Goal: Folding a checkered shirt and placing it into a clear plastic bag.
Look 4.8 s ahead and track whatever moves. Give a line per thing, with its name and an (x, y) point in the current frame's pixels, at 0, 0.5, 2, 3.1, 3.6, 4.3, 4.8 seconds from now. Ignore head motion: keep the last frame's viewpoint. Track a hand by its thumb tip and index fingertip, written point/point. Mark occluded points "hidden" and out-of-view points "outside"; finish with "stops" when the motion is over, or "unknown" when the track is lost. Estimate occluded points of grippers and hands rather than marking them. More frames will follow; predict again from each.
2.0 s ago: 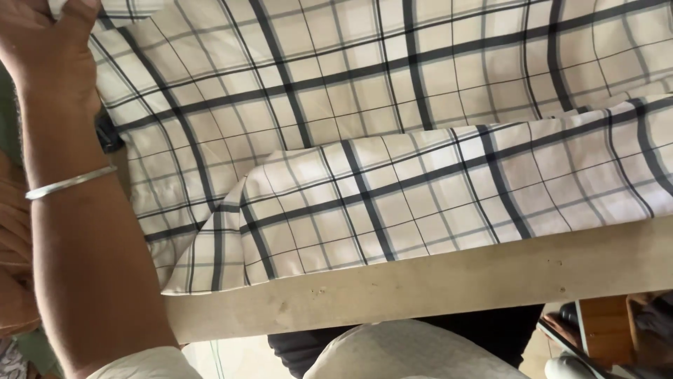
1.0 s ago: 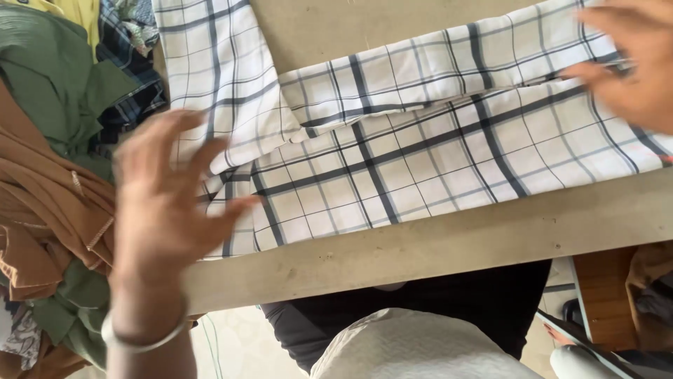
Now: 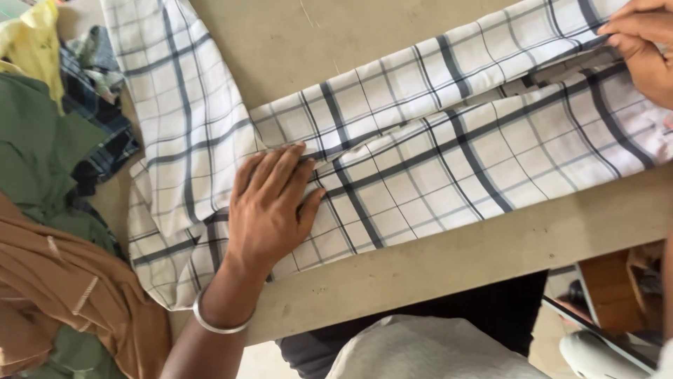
white checkered shirt: (394, 142) (396, 137) (390, 123) (395, 137) (394, 129) (399, 139) (400, 138)
left hand: (321, 190)/(310, 164) (325, 196)/(312, 166) (194, 20)/outside (383, 79)/(378, 30) (407, 33)/(436, 10) (433, 73)/(381, 23) (419, 35)/outside
right hand: (614, 34)/(606, 32) (615, 26)/(618, 32) (611, 26)/outside (593, 27)/outside (599, 28)/outside (611, 29)/outside (604, 28)/outside

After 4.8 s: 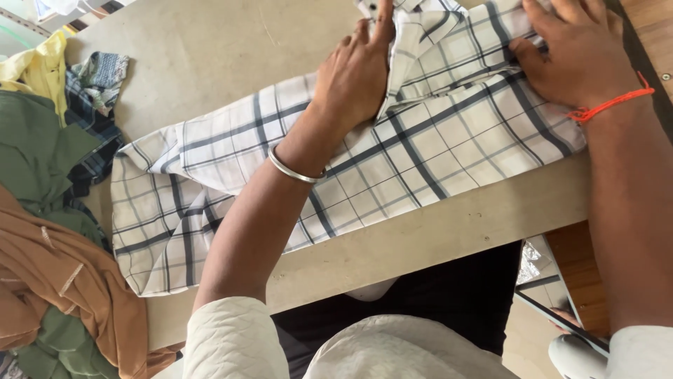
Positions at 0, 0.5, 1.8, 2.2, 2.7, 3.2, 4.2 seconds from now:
white checkered shirt: (363, 142) (342, 146) (338, 146) (351, 147) (368, 138) (367, 136) (356, 136)
left hand: (372, 55)/outside (452, 117)/(495, 86) (448, 120)/(511, 84) (360, 91)/(330, 43) (382, 169)/(369, 111) (384, 169)/(371, 115) (249, 157)/(213, 128)
right hand: (518, 45)/outside (543, 26)/(557, 5) (527, 20)/(525, 30) (565, 3)/outside (565, 18)/(582, 26) (520, 42)/(528, 26) (506, 40)/(500, 16)

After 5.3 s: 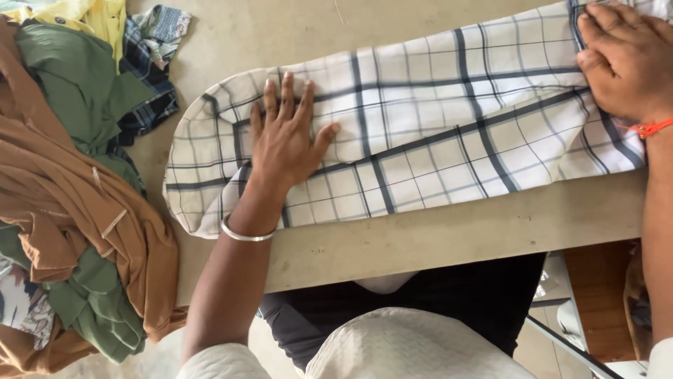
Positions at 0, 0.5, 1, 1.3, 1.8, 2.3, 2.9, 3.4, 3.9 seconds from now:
white checkered shirt: (405, 126) (421, 126) (392, 164) (406, 144) (385, 121) (361, 123) (376, 135) (360, 152) (361, 169)
left hand: (337, 124)/(309, 82) (337, 112)/(325, 72) (325, 119)/(297, 73) (362, 127)/(321, 79) (340, 67)/(333, 6) (360, 337)/(380, 324) (382, 272)/(378, 256) (349, 296)/(353, 301) (356, 301)/(355, 306)
right hand: (594, 56)/(593, 29) (599, 89)/(604, 56) (599, 218)/(574, 173) (586, 193)/(573, 141) (478, 229)/(499, 188) (465, 229)/(509, 179) (475, 249)/(502, 194) (458, 306)/(481, 309) (539, 376)/(537, 372)

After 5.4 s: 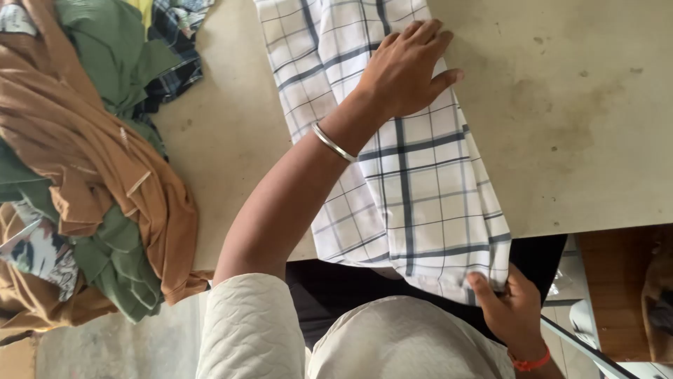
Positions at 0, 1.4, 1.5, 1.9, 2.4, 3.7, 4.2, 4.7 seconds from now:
white checkered shirt: (384, 137) (383, 166) (383, 166) (378, 172) (374, 171) (380, 171) (380, 161) (385, 182)
left hand: (458, 78)/(448, 34) (366, 291)/(365, 268) (366, 299)/(366, 287) (333, 340)/(318, 264) (354, 313)/(304, 260) (299, 245)/(293, 224) unknown
right hand: (475, 277)/(478, 271) (479, 307)/(476, 278) (486, 310)/(479, 279) (519, 344)/(475, 300) (446, 311)/(488, 276) (466, 295)/(481, 284) (450, 295)/(454, 281) (505, 373)/(486, 337)

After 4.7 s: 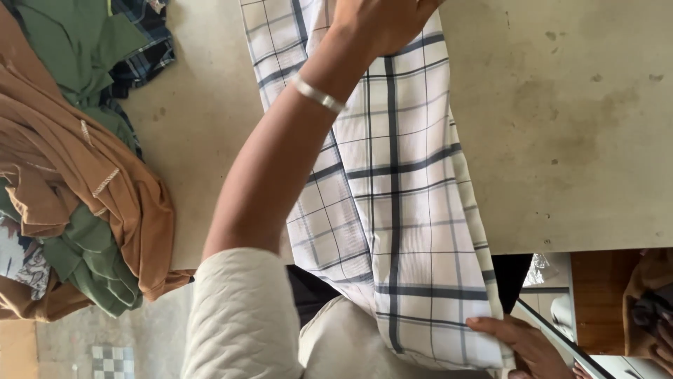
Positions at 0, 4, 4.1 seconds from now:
white checkered shirt: (379, 158) (377, 121) (377, 123)
right hand: (498, 357)/(481, 317) (345, 41)/outside (347, 37)/outside

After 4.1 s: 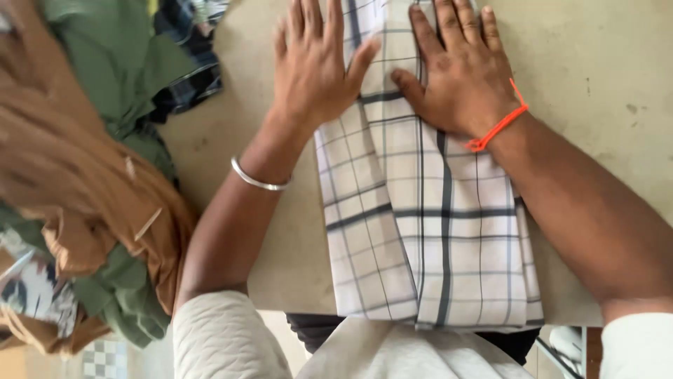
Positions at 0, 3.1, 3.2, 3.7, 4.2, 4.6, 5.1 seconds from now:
white checkered shirt: (421, 158) (416, 184) (417, 184) (418, 175) (409, 76) (406, 71) (418, 106)
left hand: (374, 35)/(348, 3) (412, 334)/(424, 323) (412, 336)/(424, 325) (405, 287)/(423, 280) (383, 27)/(447, 35) (337, 151)/(304, 106) (352, 214)/(331, 174)
right hand: (396, 75)/(419, 8) (411, 40)/(444, 41) (413, 40)/(443, 40) (406, 58)/outside (448, 104)/outside (453, 96)/(450, 7) (452, 158)/(448, 104)

